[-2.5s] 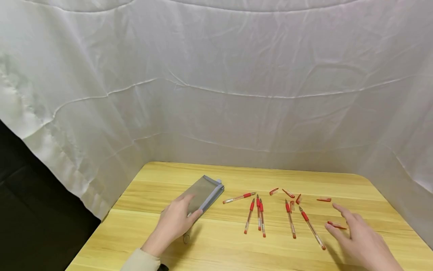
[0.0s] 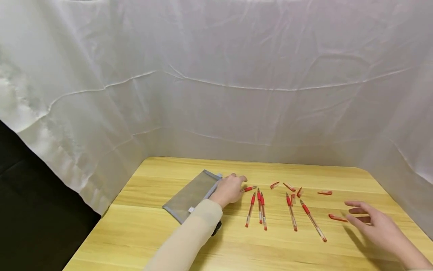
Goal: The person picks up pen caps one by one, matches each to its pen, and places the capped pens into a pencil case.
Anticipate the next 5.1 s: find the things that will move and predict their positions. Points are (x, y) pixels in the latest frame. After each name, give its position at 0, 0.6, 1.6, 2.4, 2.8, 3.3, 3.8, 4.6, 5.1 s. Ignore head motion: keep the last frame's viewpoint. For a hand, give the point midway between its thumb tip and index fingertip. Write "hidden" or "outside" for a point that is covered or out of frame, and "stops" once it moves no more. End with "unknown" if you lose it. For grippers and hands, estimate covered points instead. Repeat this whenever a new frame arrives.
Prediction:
red gel pen with clear barrel: (244, 190) (246, 189) (245, 189) (240, 191) (236, 195) (228, 200) (223, 207) (221, 210) (223, 214)
translucent red pen cap: (338, 218) (338, 218) (338, 218) (334, 217) (333, 216) (333, 215) (331, 213) (334, 206) (328, 203)
left hand: (246, 187) (246, 188) (245, 192) (242, 191) (239, 194) (231, 201) (226, 206) (224, 211) (226, 214)
right hand: (346, 207) (344, 207) (335, 208) (329, 216) (330, 217) (330, 217) (330, 216) (331, 199) (328, 196)

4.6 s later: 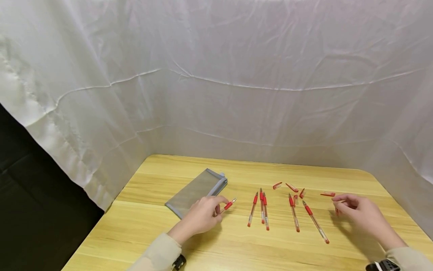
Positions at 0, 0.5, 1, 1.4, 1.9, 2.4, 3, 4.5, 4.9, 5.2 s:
red gel pen with clear barrel: (224, 209) (225, 214) (227, 218) (229, 221) (231, 224) (234, 227) (236, 228) (247, 229) stops
translucent red pen cap: (337, 208) (332, 205) (320, 205) (311, 203) (303, 203) (293, 205) (285, 206) (269, 214) stops
left hand: (226, 210) (228, 213) (229, 218) (232, 221) (235, 224) (238, 227) (239, 228) (249, 230) stops
right hand: (334, 201) (331, 197) (321, 197) (316, 197) (307, 198) (297, 200) (288, 202) (273, 211) stops

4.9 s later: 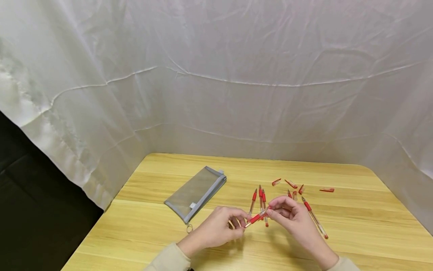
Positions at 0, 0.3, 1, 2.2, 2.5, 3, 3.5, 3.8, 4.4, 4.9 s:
red gel pen with clear barrel: (248, 225) (249, 225) (252, 222) (253, 223) (250, 219) (236, 212) (229, 214) stops
translucent red pen cap: (265, 212) (265, 212) (265, 205) (264, 204) (262, 201) (245, 196) (231, 199) stops
left hand: (248, 227) (248, 228) (256, 224) (256, 224) (253, 221) (238, 211) (233, 211) (232, 212) (232, 215) (233, 210)
right hand: (270, 209) (270, 208) (269, 202) (268, 203) (270, 200) (278, 202) (287, 202) (290, 203) (296, 203) (299, 202)

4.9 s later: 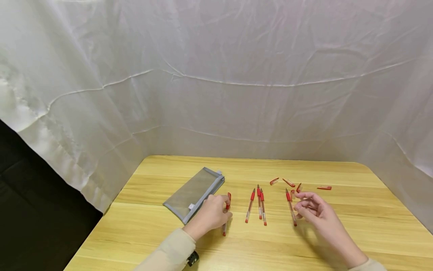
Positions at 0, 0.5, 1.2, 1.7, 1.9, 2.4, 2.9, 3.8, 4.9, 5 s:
red gel pen with clear barrel: (227, 215) (226, 227) stops
left hand: (232, 210) (239, 208) (248, 202) (251, 201) (251, 202) (251, 205) (252, 205) (252, 209) (250, 203) (250, 203)
right hand: (297, 201) (301, 199) (316, 187) (326, 184) (329, 183) (327, 182) (327, 185) (325, 184) (329, 179) (331, 180)

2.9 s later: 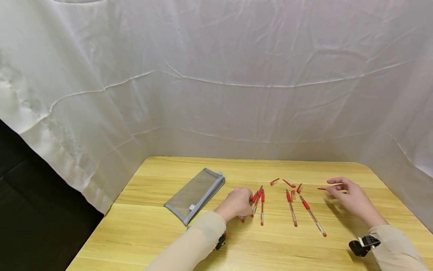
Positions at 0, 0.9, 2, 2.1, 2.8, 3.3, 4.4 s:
red gel pen with clear barrel: (251, 204) (249, 206) (246, 204) (246, 205) (250, 208) (246, 211) (238, 212)
left hand: (252, 206) (252, 210) (250, 204) (251, 204) (256, 207) (251, 210) (243, 212)

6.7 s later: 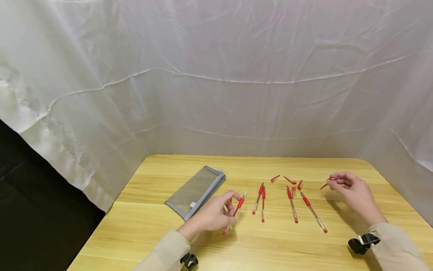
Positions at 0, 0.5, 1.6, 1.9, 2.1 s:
translucent red pen cap: (327, 183) (315, 182) (296, 184) (290, 185) (288, 186)
right hand: (330, 179) (318, 178) (298, 180) (293, 181) (290, 181)

